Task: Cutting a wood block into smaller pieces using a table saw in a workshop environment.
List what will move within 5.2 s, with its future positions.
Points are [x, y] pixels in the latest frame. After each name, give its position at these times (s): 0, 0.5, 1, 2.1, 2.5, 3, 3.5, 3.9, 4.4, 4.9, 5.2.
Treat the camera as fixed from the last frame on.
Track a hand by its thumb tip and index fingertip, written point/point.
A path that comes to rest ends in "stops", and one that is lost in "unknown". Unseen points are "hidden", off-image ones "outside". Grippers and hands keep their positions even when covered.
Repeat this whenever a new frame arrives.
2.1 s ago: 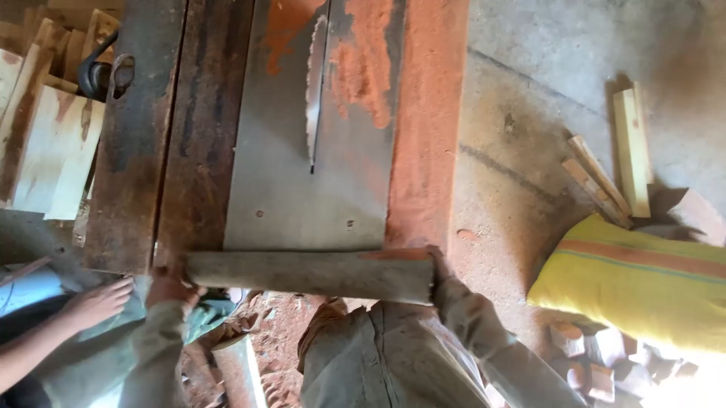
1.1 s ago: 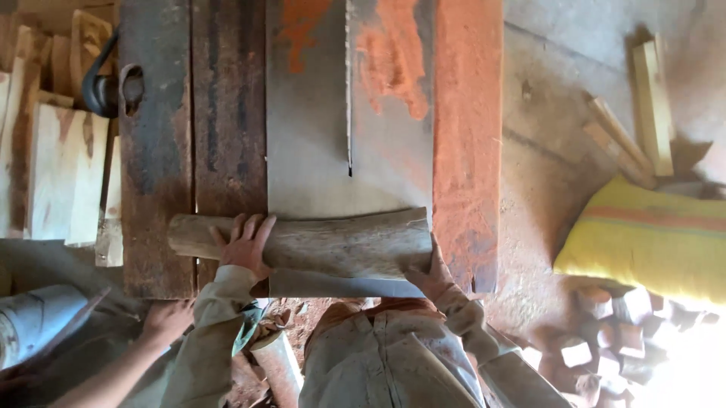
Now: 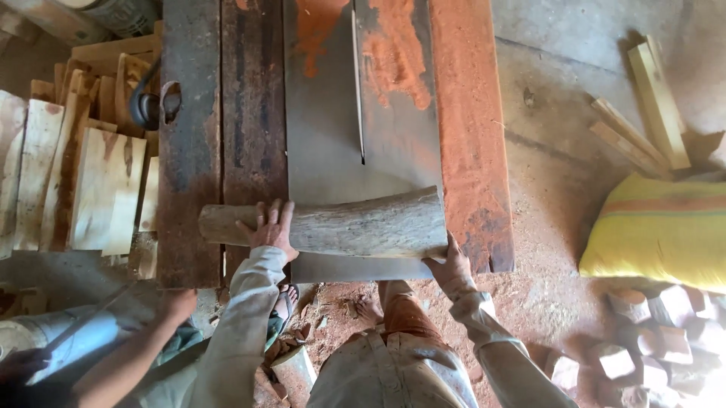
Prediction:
long grey log: [324, 227] [324, 189] [317, 206] [310, 191] [309, 189] [306, 185] [304, 176] [303, 170] [302, 161] [300, 150] [298, 139]
left hand: [295, 254]/[290, 204] [317, 219]/[314, 170] [314, 228]/[298, 187] [307, 214]/[294, 172] [307, 212]/[293, 170] [325, 214]/[316, 169] [325, 206]/[315, 161] [323, 201]/[314, 157] [323, 192]/[314, 147] [323, 182]/[314, 137] [322, 174]/[313, 129]
right hand: [422, 261]/[446, 231] [418, 233]/[442, 201] [416, 229]/[437, 203] [416, 217]/[434, 193] [416, 216]/[433, 193] [406, 219]/[408, 170] [405, 212]/[408, 161] [404, 208]/[407, 157] [404, 199]/[407, 147] [403, 189]/[406, 137] [402, 183]/[405, 129]

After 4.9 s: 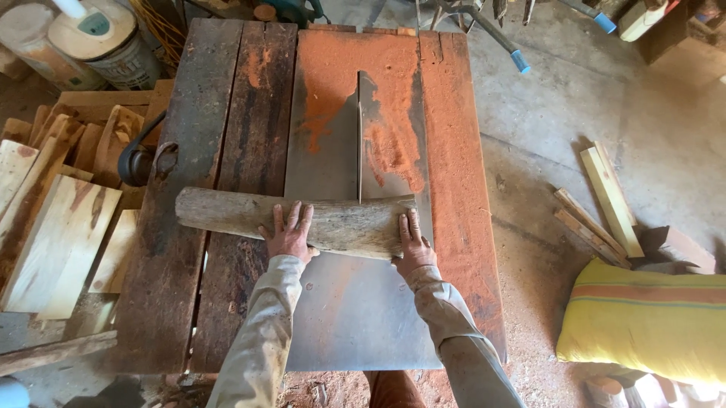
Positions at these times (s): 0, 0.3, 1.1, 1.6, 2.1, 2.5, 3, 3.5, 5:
long grey log: [297, 221] [302, 204] [304, 165] [283, 131] [206, 262] [185, 300] stops
short wood block: hidden hidden hidden [392, 183] [403, 296] [400, 287] [397, 268] [395, 237] [391, 225]
left hand: [314, 253]/[310, 208] [315, 245]/[310, 200] [314, 223]/[311, 178] [301, 222]/[311, 176] [201, 333]/[234, 285] [347, 384]/[343, 369] [410, 301]/[425, 301] [404, 268]/[413, 274] [397, 256]/[409, 260]
right hand: [395, 266]/[401, 216] [394, 260]/[401, 208] [394, 236]/[400, 186] [396, 212]/[391, 154] [432, 322]/[390, 278] [399, 334]/[412, 270] [405, 301]/[408, 252] [402, 276]/[403, 221] [394, 260]/[399, 206]

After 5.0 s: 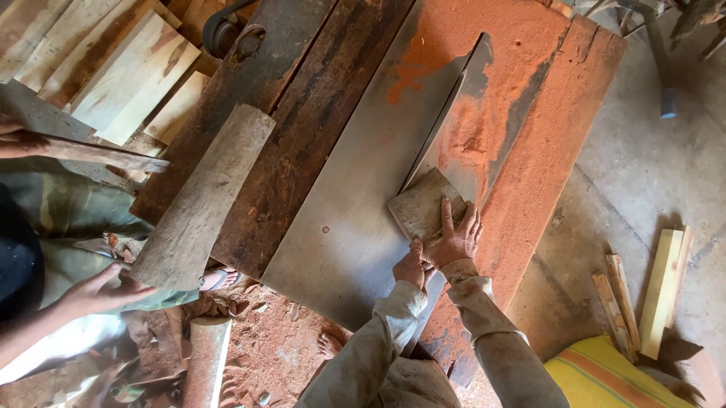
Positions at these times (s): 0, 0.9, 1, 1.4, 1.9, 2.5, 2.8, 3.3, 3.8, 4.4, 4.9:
short wood block: [427, 209] [430, 203] [430, 201] [431, 198] [435, 194] [434, 189] [439, 183] [424, 286] [423, 249] [432, 256] [426, 259]
left hand: [417, 239]/[426, 248] [421, 232]/[425, 242] [421, 231]/[425, 242] [422, 228]/[425, 240] [423, 220]/[422, 235] [419, 216]/[417, 230] [422, 207]/[422, 223] [423, 312]/[415, 317] [416, 276]/[417, 281] [447, 289]/[441, 295] [430, 292]/[425, 299]
right hand: [412, 242]/[445, 197] [412, 235]/[449, 191] [413, 234]/[449, 190] [415, 232]/[450, 186] [420, 226]/[451, 182] [419, 219]/[450, 175] [421, 213]/[460, 170] [438, 344]/[449, 278] [422, 293]/[456, 239] [453, 304]/[457, 238] [427, 303]/[458, 249]

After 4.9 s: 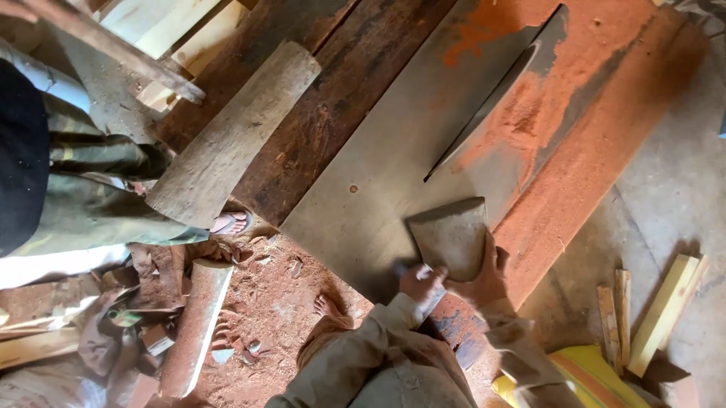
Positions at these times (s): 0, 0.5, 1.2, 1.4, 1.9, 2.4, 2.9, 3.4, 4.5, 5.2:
short wood block: [449, 238] [451, 221] [454, 212] [454, 210] [455, 204] [458, 201] [461, 193] [466, 185] [458, 275] [449, 262]
left hand: [447, 272]/[440, 278] [441, 245]/[420, 250] [455, 236]/[431, 236] [457, 235]/[429, 236] [463, 229]/[434, 229] [461, 225]/[439, 223] [466, 222]/[447, 223] [474, 208]/[441, 212] [421, 375]/[442, 340] [436, 295]/[415, 268]
right hand: [443, 282]/[487, 233] [434, 265]/[487, 211] [445, 245]/[490, 202] [450, 242]/[491, 201] [453, 236]/[491, 193] [454, 231]/[493, 190] [457, 225]/[498, 186] [463, 216]/[505, 177] [472, 312]/[504, 266] [430, 295]/[480, 252]

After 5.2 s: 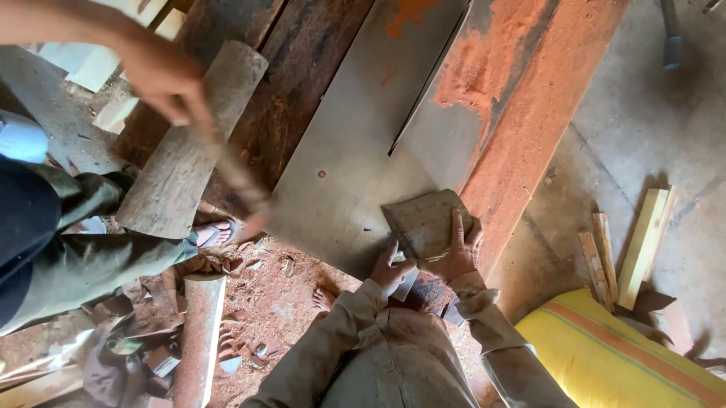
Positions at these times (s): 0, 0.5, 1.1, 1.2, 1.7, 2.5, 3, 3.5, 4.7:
short wood block: [427, 224] [419, 228] [423, 197] [420, 194] [421, 176] [421, 159] [421, 155] [424, 151] [429, 145]
left hand: [419, 257]/[397, 237] [394, 272]/[381, 248] [407, 238]/[392, 221] [413, 238]/[396, 219] [417, 218]/[405, 213] [418, 188]/[409, 201] [418, 183]/[408, 197] [418, 178]/[408, 191] [421, 170]/[411, 187]
right hand: [414, 259]/[453, 209] [427, 264]/[462, 224] [408, 237]/[454, 184] [407, 231]/[450, 177] [416, 215]/[448, 156] [419, 199]/[447, 138] [416, 193]/[448, 130] [417, 189]/[452, 128] [421, 182]/[460, 120]

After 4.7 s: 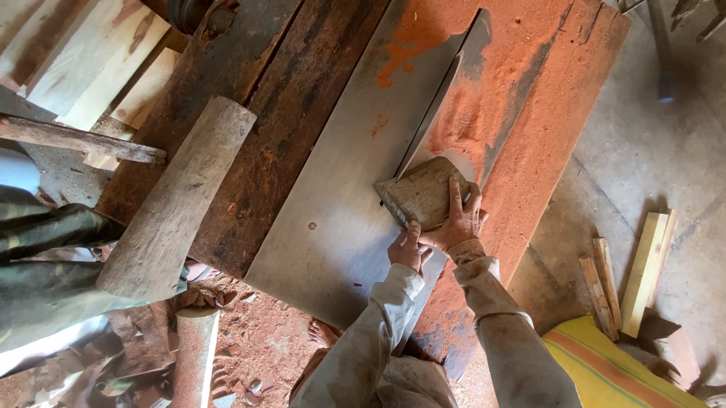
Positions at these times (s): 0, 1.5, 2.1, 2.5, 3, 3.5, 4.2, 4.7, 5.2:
short wood block: [423, 195] [418, 271] [418, 247] [419, 231] [417, 220] [419, 213] [420, 205] [422, 200] [423, 200]
left hand: [416, 220]/[406, 232] [403, 317]/[382, 291] [414, 280]/[396, 273] [424, 268]/[388, 255] [419, 258]/[398, 251] [416, 247]/[404, 242] [418, 240]/[403, 236] [420, 234]/[406, 232] [415, 231]/[401, 224]
right hand: [415, 235]/[453, 176] [430, 327]/[462, 257] [435, 245]/[462, 237] [419, 250]/[455, 215] [431, 218]/[451, 208] [439, 207]/[453, 201] [442, 199]/[456, 194] [445, 193]/[458, 189] [444, 201]/[458, 198]

